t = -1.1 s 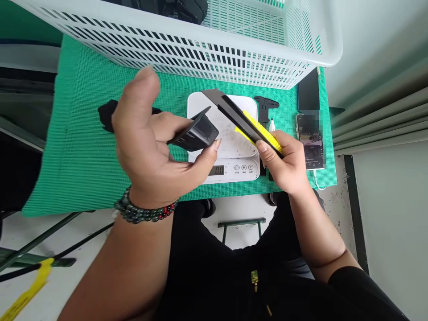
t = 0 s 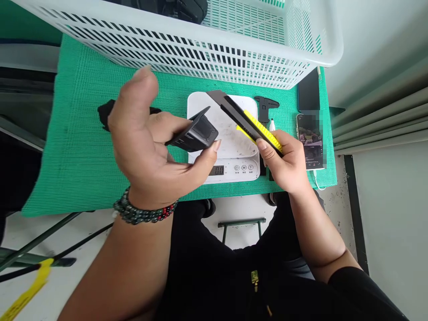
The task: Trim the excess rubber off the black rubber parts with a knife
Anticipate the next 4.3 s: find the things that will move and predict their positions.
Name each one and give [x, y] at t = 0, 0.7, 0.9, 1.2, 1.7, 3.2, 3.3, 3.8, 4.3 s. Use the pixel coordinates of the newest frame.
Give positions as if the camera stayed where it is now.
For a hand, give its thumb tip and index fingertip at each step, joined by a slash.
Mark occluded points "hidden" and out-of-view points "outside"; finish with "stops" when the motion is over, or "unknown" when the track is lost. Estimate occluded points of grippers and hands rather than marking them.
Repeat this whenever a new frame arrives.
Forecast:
yellow and black utility knife: [247, 123] [238, 132] [238, 132] [238, 133] [238, 132] [237, 131] [238, 131] [246, 129] [237, 133]
left hand: [228, 166]/[145, 82] [220, 152]/[153, 87] [219, 150]/[155, 85] [219, 150]/[166, 90] [221, 157]/[151, 91] [217, 157]/[173, 92] [216, 155]/[173, 90] [220, 155]/[163, 88] [216, 153]/[165, 84]
right hand: [254, 140]/[266, 156] [249, 147]/[258, 158] [248, 148]/[257, 159] [247, 147]/[257, 159] [248, 147]/[258, 159] [246, 146]/[259, 159] [247, 147]/[260, 160] [250, 140]/[267, 157] [249, 148]/[258, 158]

